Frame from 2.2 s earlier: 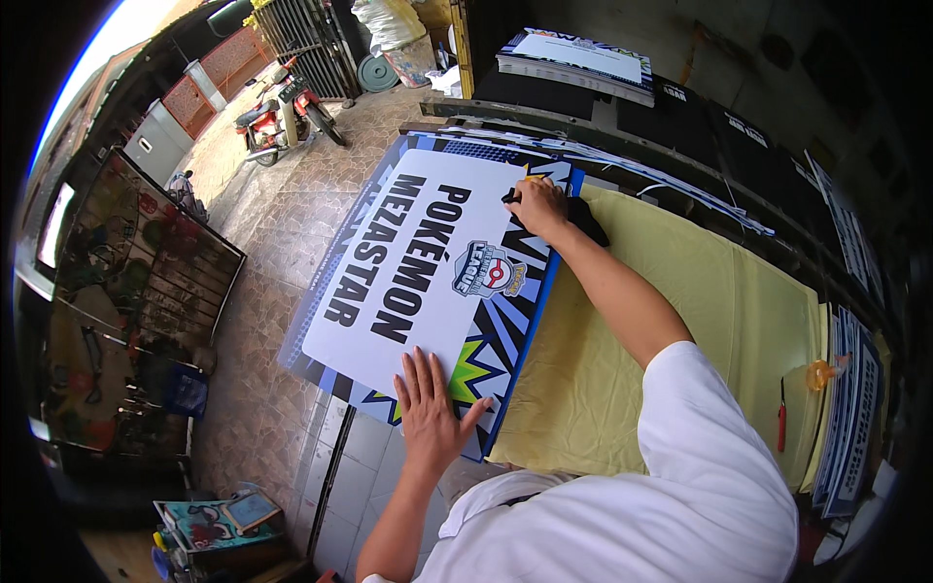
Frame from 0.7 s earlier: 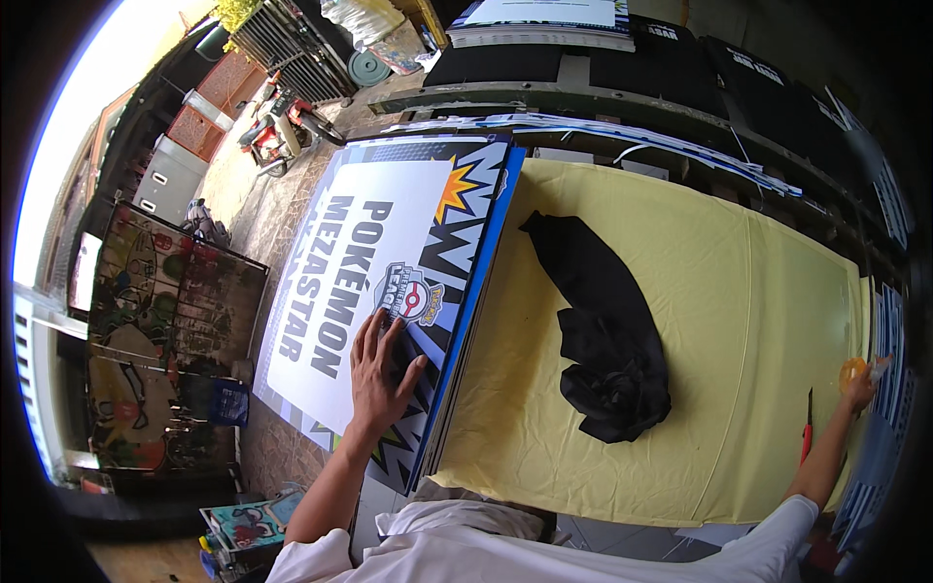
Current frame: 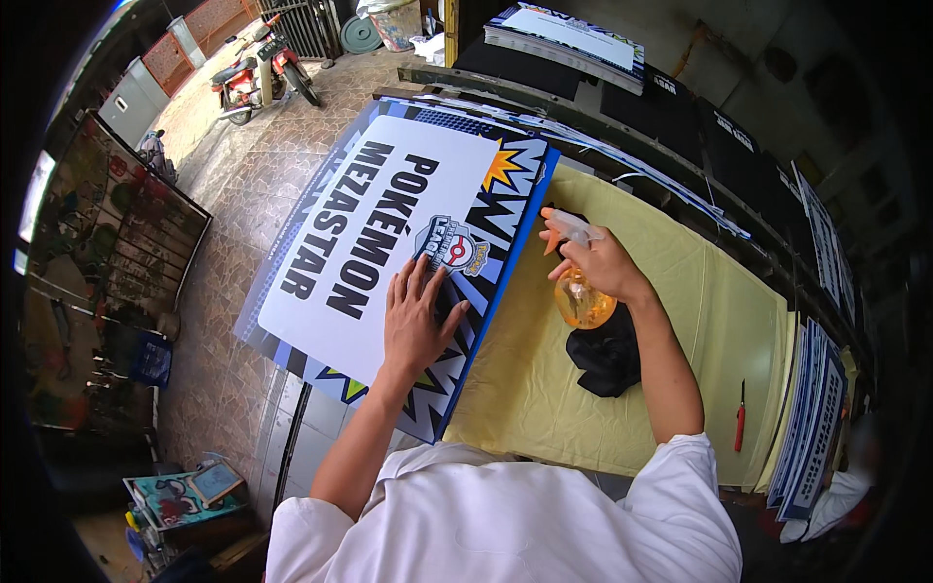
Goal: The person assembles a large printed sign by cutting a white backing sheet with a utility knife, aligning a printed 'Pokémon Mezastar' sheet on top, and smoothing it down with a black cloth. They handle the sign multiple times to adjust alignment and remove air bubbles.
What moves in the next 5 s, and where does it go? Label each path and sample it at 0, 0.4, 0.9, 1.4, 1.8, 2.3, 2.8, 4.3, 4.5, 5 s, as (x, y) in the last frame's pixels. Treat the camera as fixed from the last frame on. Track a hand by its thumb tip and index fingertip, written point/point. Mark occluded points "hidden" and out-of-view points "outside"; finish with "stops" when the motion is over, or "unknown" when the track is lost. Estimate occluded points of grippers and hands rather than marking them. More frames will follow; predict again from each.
black cloth: (605, 354) (605, 354) (605, 354) (605, 354) (605, 354) (593, 310) (472, 239) (499, 167) (493, 174) (508, 132)
orange spray bottle: (582, 284) (517, 256) (527, 288) (553, 332) (701, 328) (692, 314) stops
left hand: (462, 304)/(442, 268) (467, 304)/(446, 267) (466, 304)/(445, 269) (465, 304)/(444, 269) (465, 305)/(444, 268) (467, 308)/(443, 269) (486, 323)/(427, 265) stops
right hand: (569, 244)/(549, 218) (504, 213)/(491, 200) (527, 247)/(513, 225) (587, 287)/(576, 254) (722, 305)/(742, 307) (589, 341)/(606, 323) (472, 238)/(481, 224) (483, 181)/(490, 168) (485, 180)/(490, 167) (502, 141)/(512, 130)

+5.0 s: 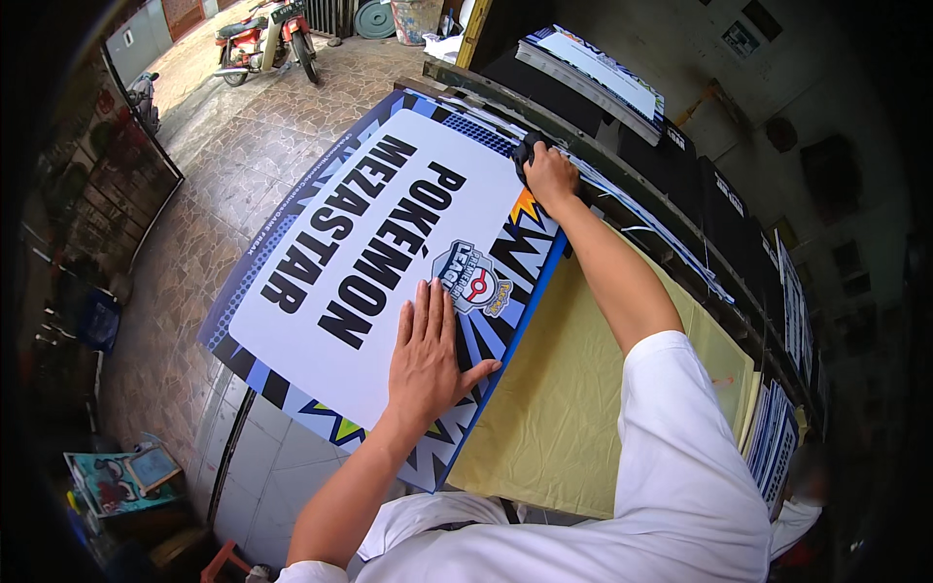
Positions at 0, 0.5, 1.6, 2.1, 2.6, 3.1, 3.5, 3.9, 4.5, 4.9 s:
black cloth: (536, 160) (527, 189) (342, 346) (333, 302) (334, 341) (362, 270) (300, 349) (527, 193) (587, 406) (587, 406)
orange spray bottle: (720, 382) (720, 382) (720, 382) (720, 382) (720, 382) (720, 382) (720, 382) (720, 382) (720, 382) (691, 391)
left hand: (498, 364)/(439, 292) (499, 365)/(435, 292) (537, 455)/(500, 387) stops
right hand: (521, 166)/(534, 156) (508, 191)/(525, 183) (372, 356)/(351, 323) (343, 326)/(352, 315) (347, 361)/(360, 354) (388, 284)/(397, 272) (328, 357)/(309, 329) (535, 203)/(547, 190) (668, 389)/(694, 394) (705, 340)/(721, 335)

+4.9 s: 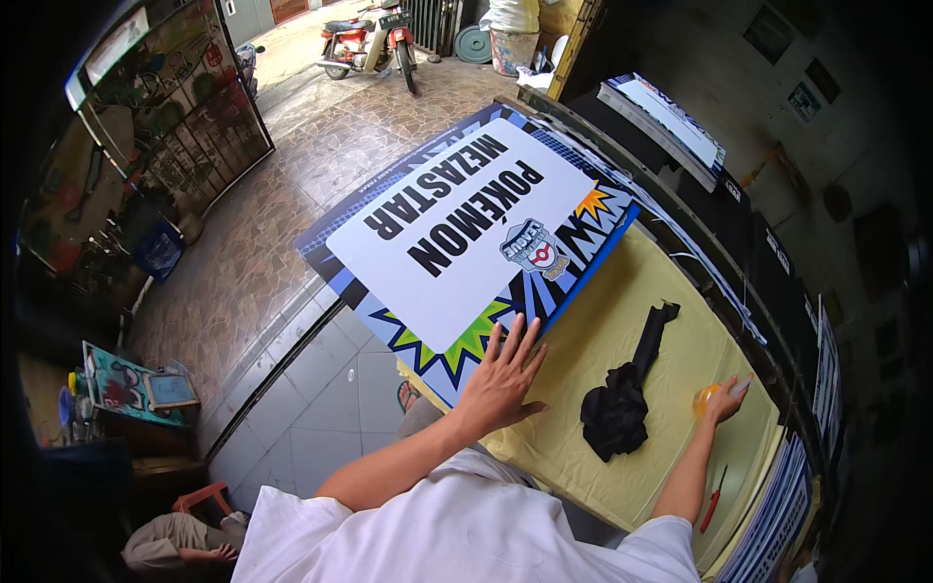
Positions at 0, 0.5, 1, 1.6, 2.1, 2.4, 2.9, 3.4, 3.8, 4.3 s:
black cloth: (620, 404) (620, 404) (620, 404) (620, 404) (616, 403) (603, 347) (441, 260) (446, 284) (451, 295) (455, 279)
orange spray bottle: (713, 398) (550, 356) (541, 342) (701, 401) (680, 393) stops
left hand: (548, 408)/(545, 346) (542, 409)/(537, 355) (545, 404)/(541, 353) (539, 406)/(539, 353) (554, 447)/(567, 421) (492, 411)/(493, 387) (504, 430)/(485, 386) (491, 411)/(491, 386) (475, 408)/(490, 383) (482, 406)/(491, 386)
right hand: (734, 370)/(750, 370) (513, 319)/(509, 310) (522, 300)/(519, 292) (736, 378)/(747, 380) (616, 410)/(650, 394) (599, 339)/(615, 336) (412, 254)/(418, 236) (421, 275)/(424, 256) (425, 286)/(428, 270) (419, 283)/(421, 268)

